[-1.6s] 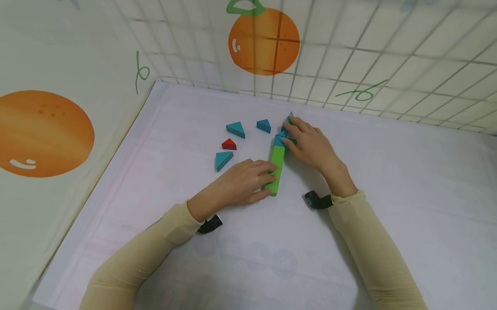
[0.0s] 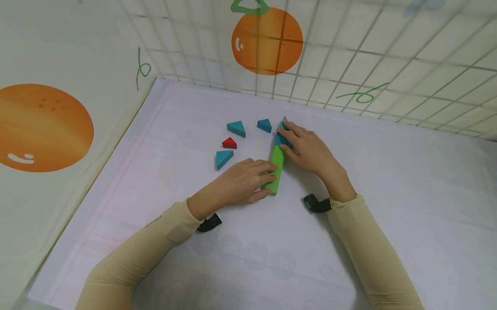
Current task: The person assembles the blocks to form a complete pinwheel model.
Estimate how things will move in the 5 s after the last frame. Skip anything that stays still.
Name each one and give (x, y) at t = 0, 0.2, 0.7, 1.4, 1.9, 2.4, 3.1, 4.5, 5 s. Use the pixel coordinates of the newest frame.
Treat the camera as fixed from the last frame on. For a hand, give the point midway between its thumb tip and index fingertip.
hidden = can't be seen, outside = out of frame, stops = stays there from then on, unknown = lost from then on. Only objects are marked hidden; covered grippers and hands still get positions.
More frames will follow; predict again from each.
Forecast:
left hand: (272, 187) (272, 186) (271, 186) (271, 186) (272, 186) (271, 186) (271, 186) (269, 162) (266, 136)

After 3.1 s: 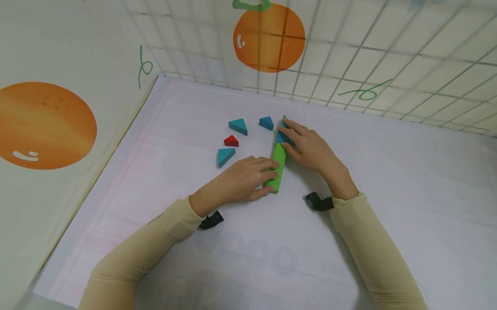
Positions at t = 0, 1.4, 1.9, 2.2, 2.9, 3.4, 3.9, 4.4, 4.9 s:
small blue triangular block: (266, 122) (266, 122) (266, 122) (270, 125) (274, 127) (275, 127) stops
left hand: (273, 184) (270, 160) (268, 133) (268, 136) (272, 137) stops
right hand: (279, 137) (286, 148) (278, 166) (273, 170) stops

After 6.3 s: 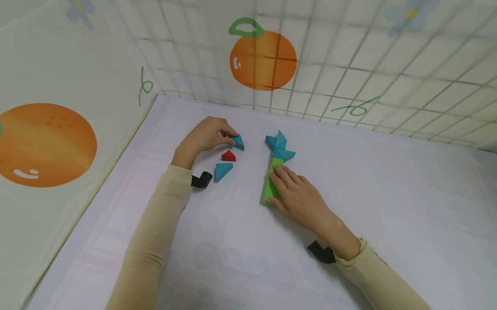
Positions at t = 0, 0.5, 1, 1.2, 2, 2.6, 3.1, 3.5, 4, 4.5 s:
large teal triangular block: (238, 142) (247, 145) (253, 146) (252, 145) (264, 147) (266, 145) stops
left hand: (235, 141) (245, 144) (249, 145) (248, 145) (260, 153) (263, 150) (264, 150) (264, 151) (265, 151) (249, 146)

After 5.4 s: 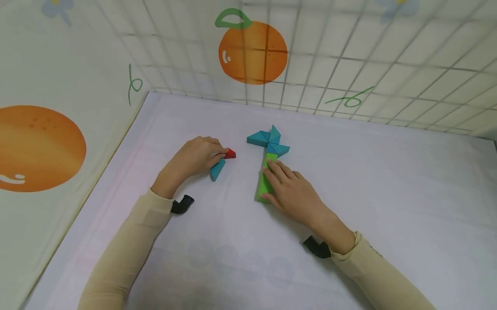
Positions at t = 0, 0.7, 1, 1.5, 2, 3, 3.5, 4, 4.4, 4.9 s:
small red triangular block: (230, 153) (242, 154) (248, 152) (253, 151) (260, 149) stops
left hand: (224, 156) (237, 160) (241, 162) (245, 160) (253, 159) (257, 158) (257, 159) (256, 159) (256, 158) (227, 151)

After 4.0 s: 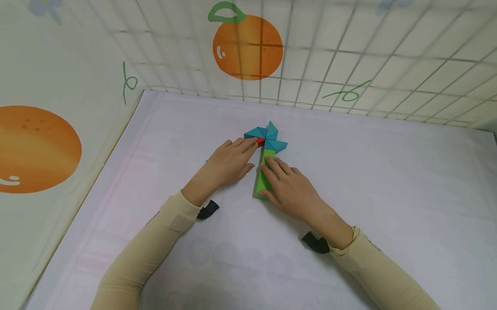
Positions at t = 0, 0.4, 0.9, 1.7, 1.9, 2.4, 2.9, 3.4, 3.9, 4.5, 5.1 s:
large teal triangular block: (214, 167) (214, 167) (214, 167) (213, 166) (213, 166) (222, 166) (230, 168) (241, 166) (248, 162) (257, 155) (260, 151)
left hand: (254, 156) (253, 155) (223, 148) (215, 170) (213, 171) (220, 173) (226, 175) (235, 174) (243, 172) (253, 165) (257, 164)

